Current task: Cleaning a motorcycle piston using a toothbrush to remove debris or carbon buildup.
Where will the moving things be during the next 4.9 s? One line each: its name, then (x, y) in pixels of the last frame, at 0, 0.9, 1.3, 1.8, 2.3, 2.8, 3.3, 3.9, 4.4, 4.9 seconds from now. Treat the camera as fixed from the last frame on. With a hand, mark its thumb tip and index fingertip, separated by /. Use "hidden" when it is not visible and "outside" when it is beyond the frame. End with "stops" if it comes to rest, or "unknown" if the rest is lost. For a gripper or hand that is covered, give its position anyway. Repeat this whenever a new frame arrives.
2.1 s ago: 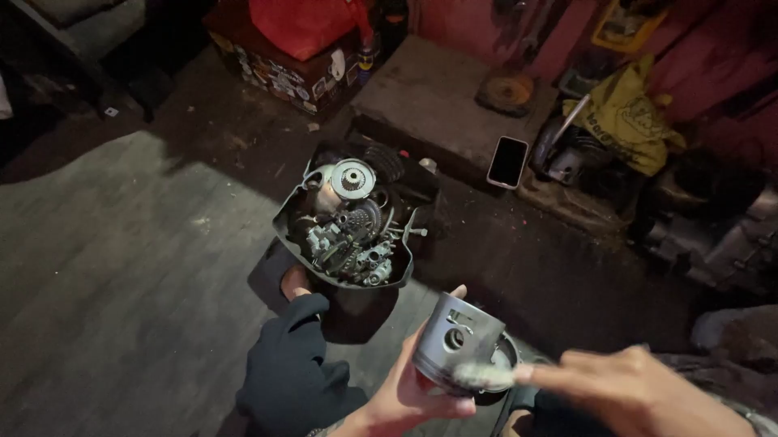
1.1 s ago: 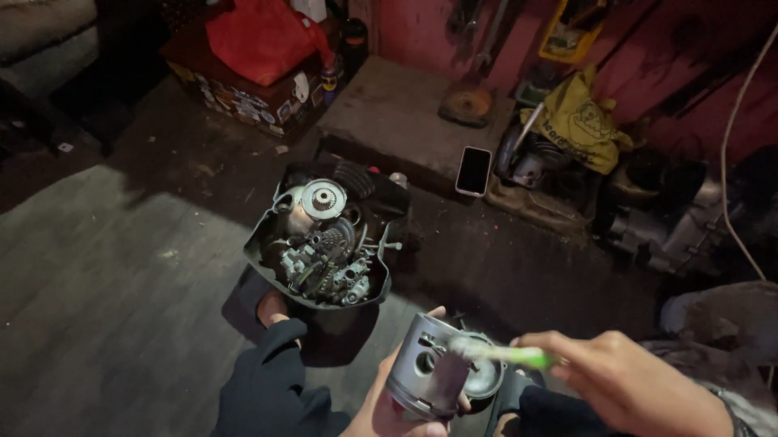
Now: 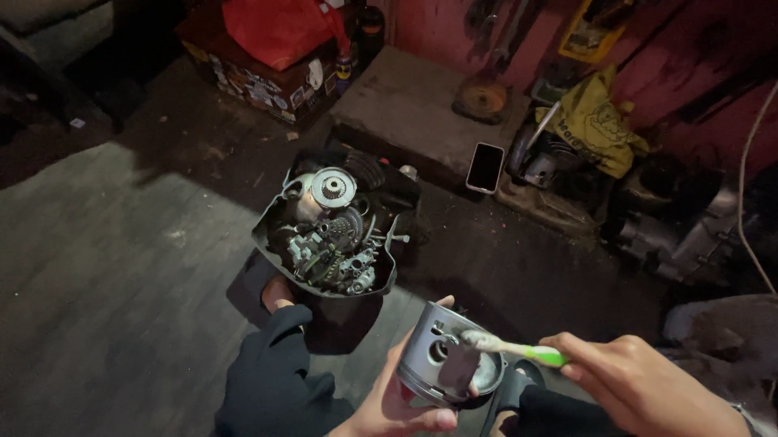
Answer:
silver metal piston: (440, 354) (446, 363) (443, 353) (442, 359) (446, 364) (448, 363) (445, 356) (455, 355) (459, 371) (449, 374)
green and white toothbrush: (543, 354) (523, 404) (537, 357) (537, 360) (528, 391) (539, 407) (545, 360) (556, 334) (565, 349) (554, 352)
left hand: (453, 426)/(453, 301) (447, 434)/(454, 306) (441, 418)/(452, 298) (446, 424)/(452, 304) outside/(448, 300) (434, 430)/(447, 304) (464, 413)/(431, 299) (453, 400)/(422, 306) outside/(443, 339) outside/(453, 341)
right hand: (564, 374)/(545, 360) (553, 416)/(537, 402) (562, 374)/(536, 360) (562, 382)/(527, 361) (549, 407)/(522, 389) (562, 417)/(524, 393) (574, 367)/(534, 336) (559, 357)/(547, 308) (558, 376)/(574, 337) (556, 366)/(574, 350)

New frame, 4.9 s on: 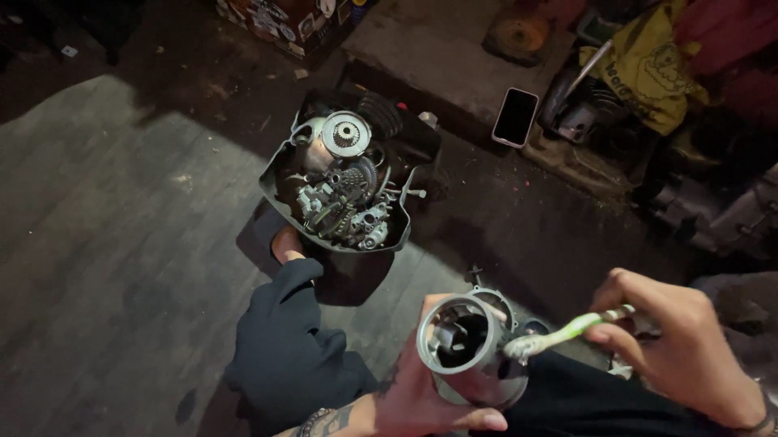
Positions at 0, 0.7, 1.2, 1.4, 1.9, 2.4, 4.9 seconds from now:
silver metal piston: (472, 348) (486, 365) (485, 372) (488, 364) (476, 354) (467, 339) (462, 338)
green and white toothbrush: (583, 323) (584, 303) (595, 327) (592, 326) (578, 361) (586, 346) hidden
left hand: (499, 423)/(478, 312) (481, 420)/(500, 344) (484, 433)/(503, 340) (489, 430)/(505, 331) (471, 401)/(490, 332) (444, 355)/(488, 287) (431, 319)/(489, 319)
right hand: (584, 338)/(607, 322) (594, 310)/(588, 293) (590, 337)/(594, 322) (585, 344)/(601, 316) (588, 378)/(600, 362) (594, 360)/(581, 326) unknown

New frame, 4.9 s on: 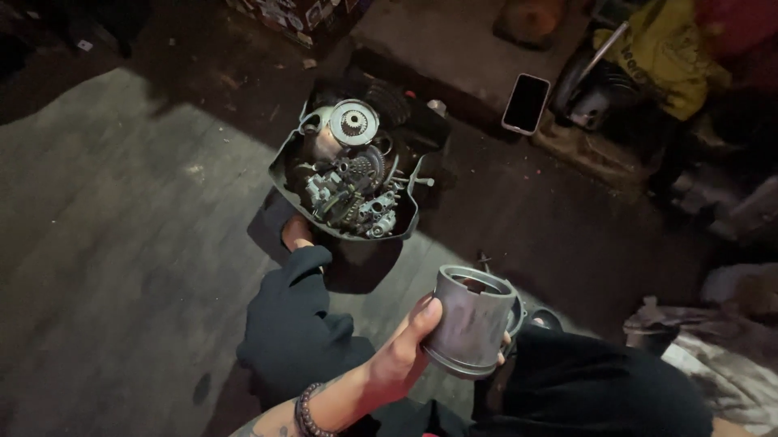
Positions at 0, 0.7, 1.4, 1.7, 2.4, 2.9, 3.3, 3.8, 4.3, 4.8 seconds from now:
silver metal piston: (469, 322) (460, 299) (462, 301) (465, 305) (474, 312) (462, 302) (459, 299) (460, 299) (471, 306) (466, 301)
green and white toothbrush: hidden hidden (552, 291) (564, 298) (543, 347) (558, 306) (540, 329) (545, 327) (582, 300) (549, 316)
left hand: (438, 301)/(496, 304) (413, 278)/(480, 282) (423, 276)/(482, 283) (426, 280)/(471, 289) (454, 306)/(481, 292) (461, 310)/(473, 277) (450, 294)/(467, 276) (458, 301)/(464, 278) (448, 288)/(458, 275) (456, 297)/(469, 273)

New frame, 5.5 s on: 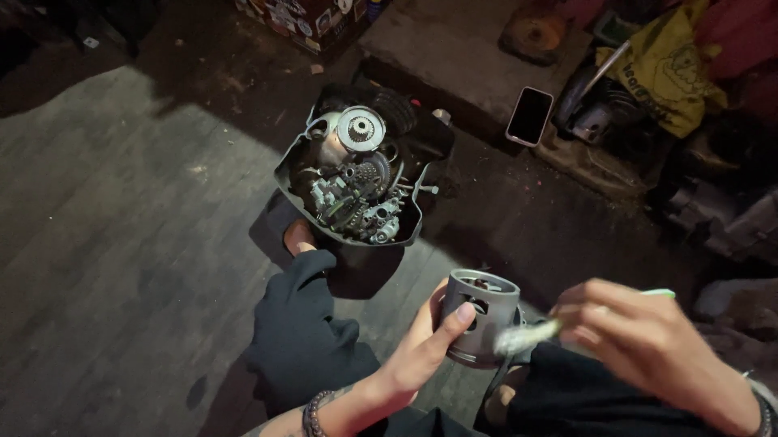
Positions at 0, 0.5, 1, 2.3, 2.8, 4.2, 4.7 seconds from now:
silver metal piston: (480, 318) (477, 317) (476, 313) (461, 296) (459, 300) (483, 313) (481, 316)
green and white toothbrush: (553, 327) (549, 323) (542, 331) (526, 353) (527, 350) (557, 319) (550, 310)
left hand: (468, 309)/(485, 293) (469, 312)/(482, 291) (473, 313)/(478, 292) (487, 338)/(454, 269) (485, 339)/(443, 268) (483, 334)/(480, 292) (458, 302)/(479, 306)
right hand: (573, 334)/(565, 323) (566, 335)/(564, 325) (560, 343)/(551, 335) (532, 365)/(530, 354) (535, 363)/(533, 360) (560, 330)/(549, 321) (555, 325)/(555, 322)

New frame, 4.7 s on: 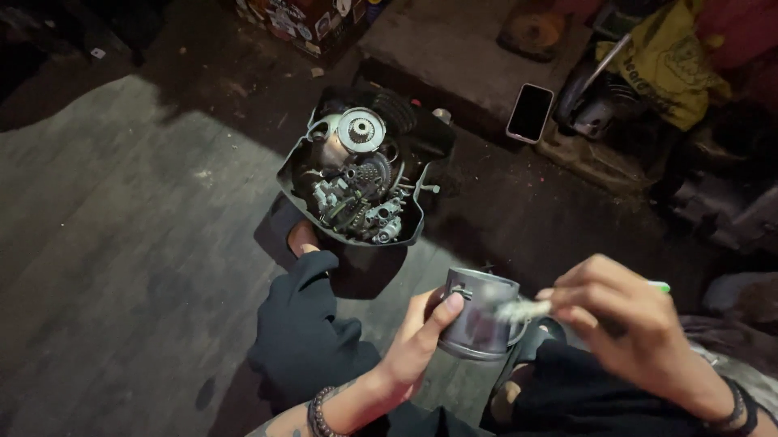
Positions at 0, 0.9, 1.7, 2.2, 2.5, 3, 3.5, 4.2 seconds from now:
silver metal piston: (479, 313) (460, 285) (499, 341) (474, 319) (471, 319) (474, 317) (473, 323) (476, 330)
green and white toothbrush: (547, 306) (584, 287) (550, 297) (546, 326) (543, 321) (530, 347) (544, 317) (556, 320)
left hand: (456, 299)/(478, 303) (443, 286)/(451, 273) (480, 311)/(507, 304) (441, 279)/(491, 266) (437, 279)/(488, 267) (442, 282)/(489, 272) (439, 282)/(490, 274) (467, 315)/(485, 277)
right hand: (552, 321)/(552, 317) (531, 345)/(557, 268) (520, 356)/(518, 286) (550, 343)/(555, 333) (542, 342)/(556, 340) (538, 356)/(545, 352) (547, 338)/(553, 337) (553, 333)/(551, 326)

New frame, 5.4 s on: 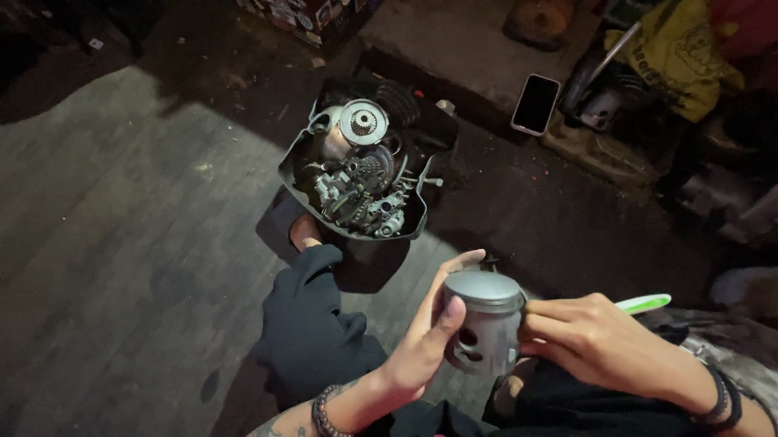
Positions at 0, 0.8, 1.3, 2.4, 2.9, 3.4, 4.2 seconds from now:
silver metal piston: (483, 324) (464, 300) (466, 292) (484, 343) (488, 351) (490, 353) (479, 317)
green and white toothbrush: (626, 306) (589, 290) (591, 270) (610, 267) (576, 271) (581, 274) (586, 274)
left hand: (460, 295)/(482, 256) (432, 278)/(467, 276) (422, 270)/(468, 279) (448, 290)/(504, 327) (454, 293)/(494, 337) (455, 293)/(493, 339) (444, 275)/(506, 307)
right hand: (533, 357)/(531, 344) (591, 305)/(605, 276) (642, 330)/(597, 301) (628, 244)/(614, 252) (588, 249)/(578, 259) (596, 249)/(583, 262) (621, 264)/(599, 267)

